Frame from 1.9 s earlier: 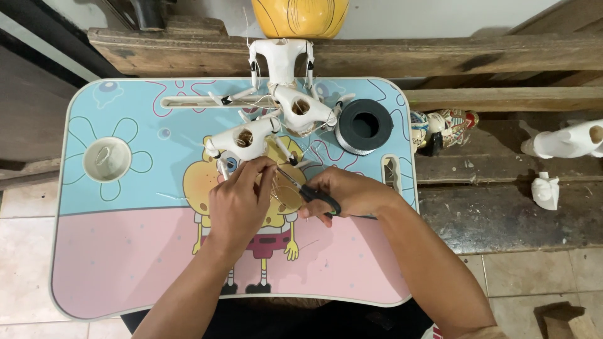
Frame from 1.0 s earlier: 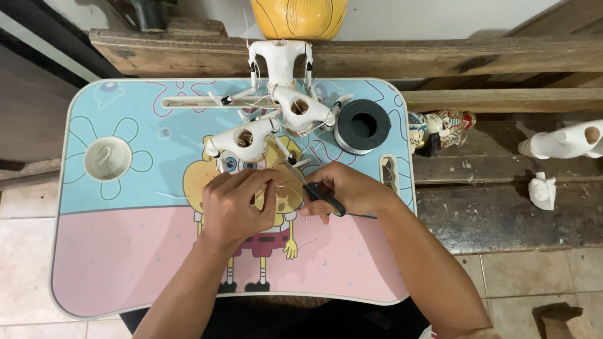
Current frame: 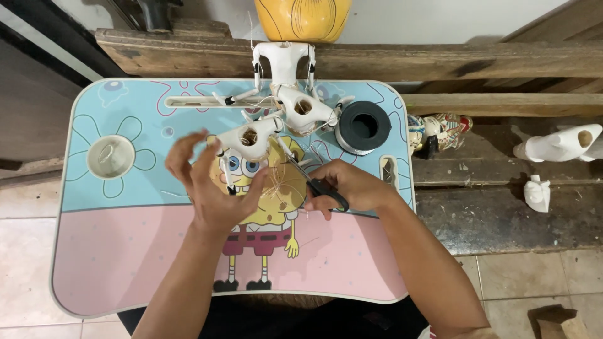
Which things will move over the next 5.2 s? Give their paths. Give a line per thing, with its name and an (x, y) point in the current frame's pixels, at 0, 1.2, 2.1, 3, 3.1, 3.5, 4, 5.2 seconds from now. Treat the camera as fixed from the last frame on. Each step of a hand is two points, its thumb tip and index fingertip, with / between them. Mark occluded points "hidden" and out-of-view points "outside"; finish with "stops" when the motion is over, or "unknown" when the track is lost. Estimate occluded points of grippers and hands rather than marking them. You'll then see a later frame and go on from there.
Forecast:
black-handled scissors: (315, 185) (314, 183) (315, 185) (323, 178) (323, 177) (323, 176) stops
white puppet torso with jointed arms: (249, 140) (174, 110) (166, 106) stops
left hand: (266, 165)/(222, 140) (197, 125)/(152, 98) (187, 136)/(119, 124) (298, 122)/(292, 103) (297, 122)/(291, 103) (278, 127)/(284, 103) (273, 123)/(270, 114) (268, 125)/(270, 110)
right hand: (306, 209)/(315, 210) (306, 209)/(313, 207) (313, 213)/(315, 205) (316, 199)/(319, 198) (316, 197)/(319, 196) (315, 193)/(318, 194) (316, 192)/(317, 192) (315, 190)/(314, 189)

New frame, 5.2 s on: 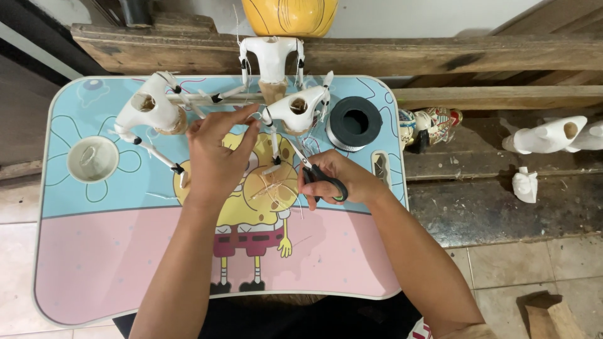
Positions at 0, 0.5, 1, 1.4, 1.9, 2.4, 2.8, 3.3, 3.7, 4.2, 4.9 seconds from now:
black-handled scissors: (312, 172) (312, 174) (291, 166) (279, 165) (272, 161) (271, 159) (272, 158) (296, 166) (304, 163) (297, 165) (284, 161)
left hand: (256, 124)/(258, 108) (253, 123)/(254, 114) (251, 122)/(249, 116) (247, 121)/(247, 117) (248, 119)/(249, 117) (244, 120)/(249, 120) (243, 121)/(248, 119) (245, 130)/(247, 132) (263, 134)/(258, 132) (261, 130)/(260, 127) (256, 129)/(255, 127)
right hand: (306, 190)/(305, 189) (304, 191)/(306, 190) (277, 188)/(283, 177) (261, 183)/(276, 175) (252, 178)/(266, 173) (252, 178)/(268, 174) (253, 176)/(272, 174) (281, 190)/(294, 181) (288, 187)/(303, 177) (283, 187)/(298, 173) (268, 186)/(285, 173)

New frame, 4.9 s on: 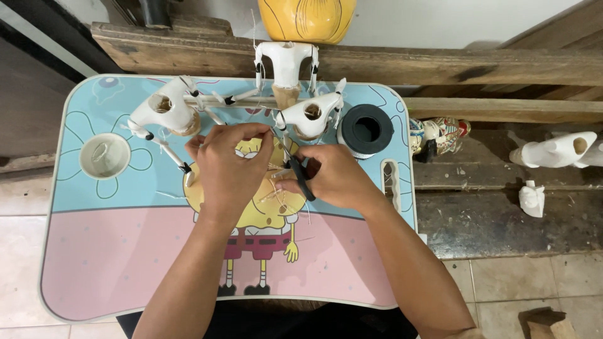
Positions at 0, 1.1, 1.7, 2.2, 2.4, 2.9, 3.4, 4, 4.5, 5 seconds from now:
black-handled scissors: (295, 165) (293, 162) (372, 126) (417, 125) (418, 126) (378, 129) (353, 154) (347, 166) (343, 165) (342, 166)
white puppet torso with jointed arms: (312, 114) (312, 114) (312, 114) (312, 114) (316, 110) (311, 124) (298, 135) (293, 135) stops
left hand: (268, 133)/(268, 130) (264, 131)/(268, 130) (283, 145)/(268, 102) (306, 139)/(311, 87) (348, 148)/(344, 81) (330, 128)/(326, 112) (326, 139)/(314, 124) (324, 140)/(311, 130) (326, 146)/(311, 138) (323, 147)/(302, 132)
right hand: (279, 190)/(295, 177) (273, 188)/(294, 177) (339, 128)/(355, 123) (388, 107)/(405, 98) (384, 112)/(405, 100) (353, 144)/(359, 128) (337, 172)/(342, 165) (338, 189)/(344, 187) (334, 189)/(342, 187) (335, 195)/(341, 191)

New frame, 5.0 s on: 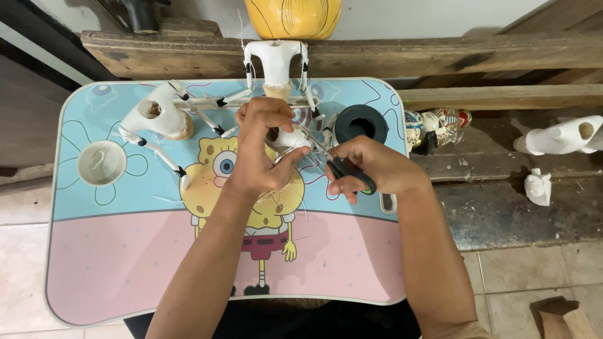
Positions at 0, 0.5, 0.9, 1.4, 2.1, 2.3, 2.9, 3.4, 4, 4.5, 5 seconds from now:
black-handled scissors: (335, 164) (336, 165) (333, 168) (330, 166) (344, 163) (345, 154) (348, 151) (365, 157) (362, 165) (359, 160) (357, 156)
white puppet torso with jointed arms: (285, 137) (287, 136) (287, 139) (285, 139) (288, 135) (290, 132) (298, 113) (305, 109) stops
left hand: (314, 145)/(292, 131) (314, 145)/(297, 126) (315, 148)/(299, 128) (313, 148)/(296, 128) (312, 139)/(297, 125) (316, 134)/(303, 124) (326, 141)/(326, 122) (318, 129)/(316, 120) (324, 128)/(323, 125) (318, 125)/(321, 131) (322, 127)/(328, 131)
right hand: (329, 193)/(336, 189) (329, 192)/(336, 189) (327, 197)/(332, 190) (325, 193)/(331, 189) (336, 188)/(337, 187) (333, 175)/(334, 174) (337, 171)/(339, 172) (354, 179)/(357, 179) (353, 190)/(356, 187) (352, 181)/(358, 185) (353, 176)/(357, 181)

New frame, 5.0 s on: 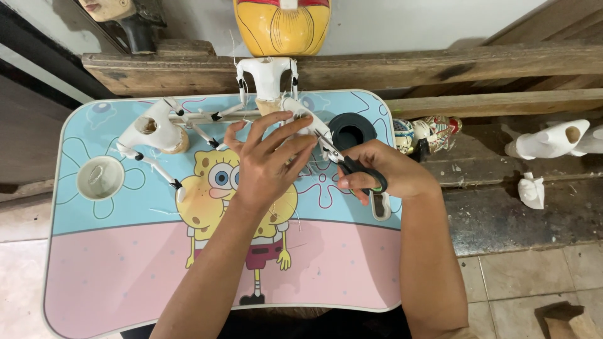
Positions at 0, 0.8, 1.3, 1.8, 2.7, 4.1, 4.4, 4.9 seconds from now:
black-handled scissors: (348, 165) (347, 165) (364, 143) (370, 125) (357, 128) (360, 126) (354, 130) (349, 133)
left hand: (313, 137)/(318, 141) (309, 136)/(315, 143) (299, 158)/(310, 157) (302, 165)/(312, 163) (301, 183)/(299, 185) (331, 168)/(313, 166) (329, 165)/(313, 172) (331, 171)/(312, 177)
right hand: (344, 184)/(348, 189) (345, 188)/(351, 190) (347, 163)/(346, 159) (338, 128)/(354, 114) (333, 135)/(345, 115) (329, 134)/(342, 118) stops

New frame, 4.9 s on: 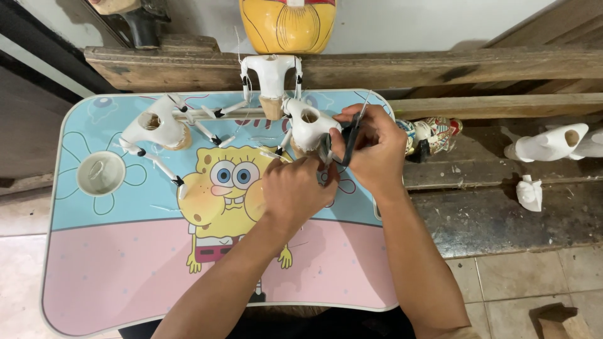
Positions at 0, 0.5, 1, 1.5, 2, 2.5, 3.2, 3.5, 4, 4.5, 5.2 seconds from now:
black-handled scissors: (352, 130) (351, 131) (350, 130) (350, 130) (350, 130) (350, 130) (350, 128) (353, 126) (351, 125) (358, 126) (369, 121)
left hand: (333, 168)/(313, 174) (329, 169)/(305, 167) (323, 167)/(316, 161) (323, 172)/(316, 164) (316, 178)/(309, 169) (310, 185)/(315, 165) (294, 177)/(293, 169) (293, 182)/(294, 176) (295, 177)/(298, 174) (294, 179)/(296, 177) (289, 171)/(291, 166)
right hand: (331, 130)/(346, 115) (329, 130)/(345, 116) (326, 130)/(342, 117) (328, 127)/(345, 115) (327, 128)/(344, 115) (327, 128)/(343, 116) (326, 127)/(345, 114) (327, 127)/(345, 114) (325, 128)/(343, 112) (334, 133)/(349, 116) (345, 127)/(360, 113)

